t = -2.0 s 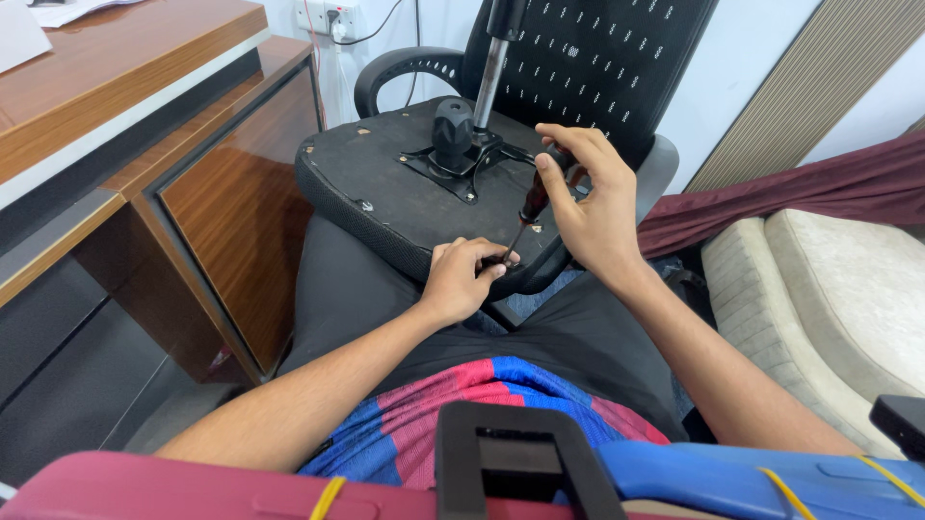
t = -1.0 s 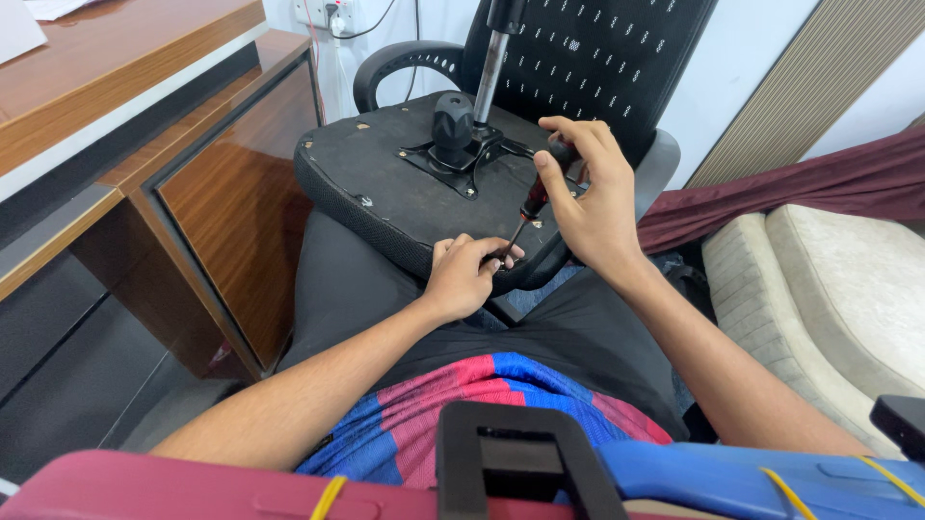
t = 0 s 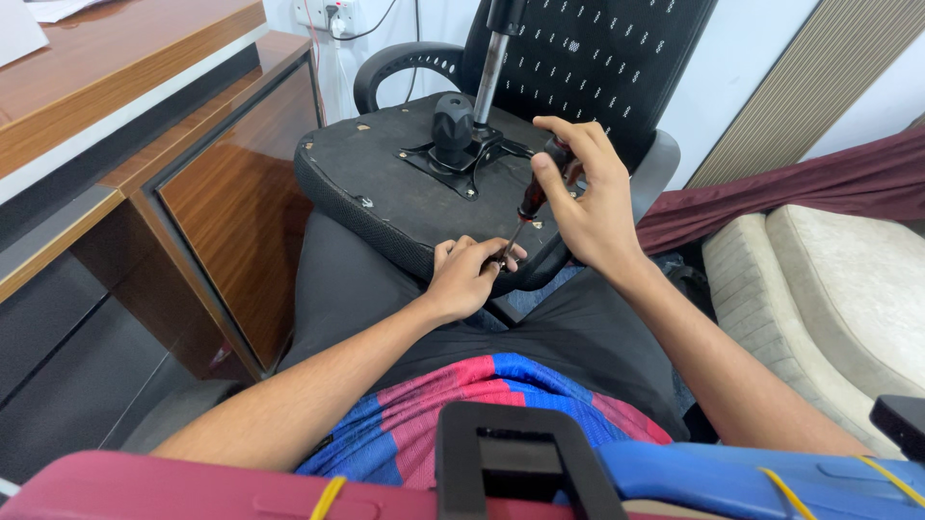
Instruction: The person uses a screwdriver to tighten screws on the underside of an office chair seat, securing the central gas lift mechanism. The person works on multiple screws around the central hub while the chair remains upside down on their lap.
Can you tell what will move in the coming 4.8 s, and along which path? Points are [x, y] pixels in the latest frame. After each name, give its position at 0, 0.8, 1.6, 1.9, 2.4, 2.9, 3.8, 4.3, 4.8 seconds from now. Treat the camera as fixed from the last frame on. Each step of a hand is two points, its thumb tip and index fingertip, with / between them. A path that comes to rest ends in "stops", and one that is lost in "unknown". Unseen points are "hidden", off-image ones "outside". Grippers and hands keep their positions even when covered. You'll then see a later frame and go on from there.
right hand: [538, 161]/[538, 123] [542, 161]/[541, 121] [550, 160]/[551, 120] [543, 160]/[545, 127] [559, 163]/[552, 119] [545, 160]/[547, 128] stops

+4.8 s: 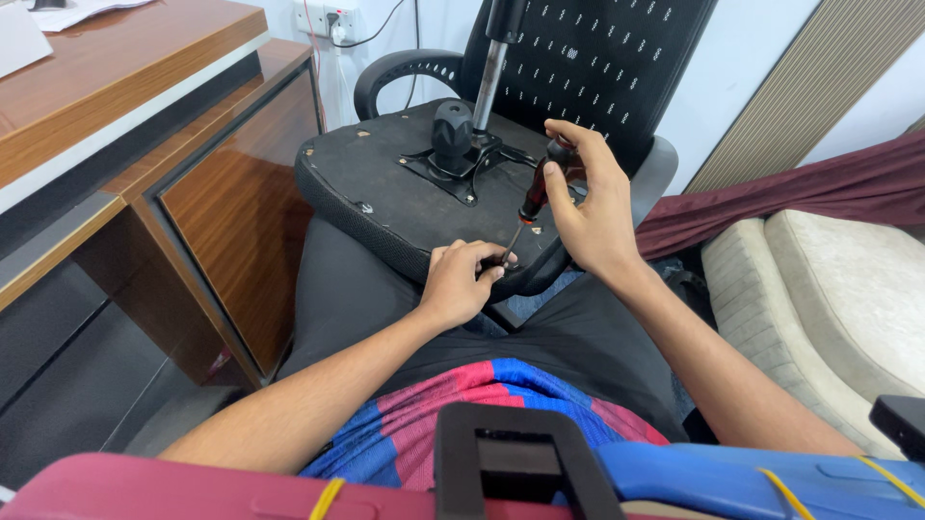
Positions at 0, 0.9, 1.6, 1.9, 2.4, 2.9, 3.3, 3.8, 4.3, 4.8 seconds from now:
right hand: [550, 166]/[551, 121] [553, 165]/[553, 123] [555, 164]/[549, 119] [542, 164]/[543, 124] [552, 162]/[552, 112] [541, 167]/[543, 131] [564, 163]/[557, 121] [547, 161]/[550, 132] [555, 169]/[550, 130] [535, 170]/[537, 135]

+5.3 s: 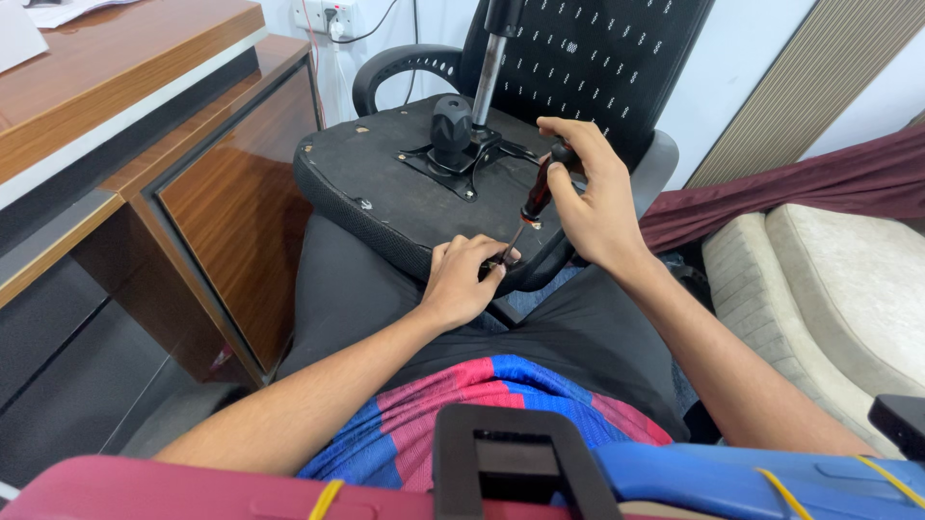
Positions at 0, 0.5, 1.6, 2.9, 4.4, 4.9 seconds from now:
right hand: [558, 166]/[543, 124] [545, 163]/[545, 133] [539, 167]/[539, 129] [548, 163]/[543, 120] [556, 165]/[549, 122] [541, 163]/[543, 127]

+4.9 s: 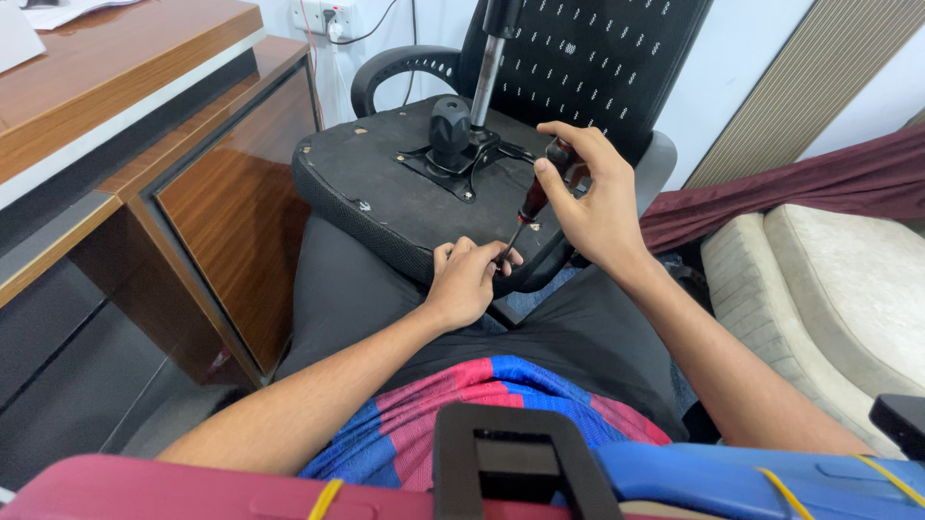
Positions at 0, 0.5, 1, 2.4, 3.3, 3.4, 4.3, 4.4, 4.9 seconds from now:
right hand: [541, 164]/[542, 129] [558, 168]/[553, 126] [551, 166]/[551, 131] [563, 170]/[554, 124] [556, 167]/[554, 124] stops

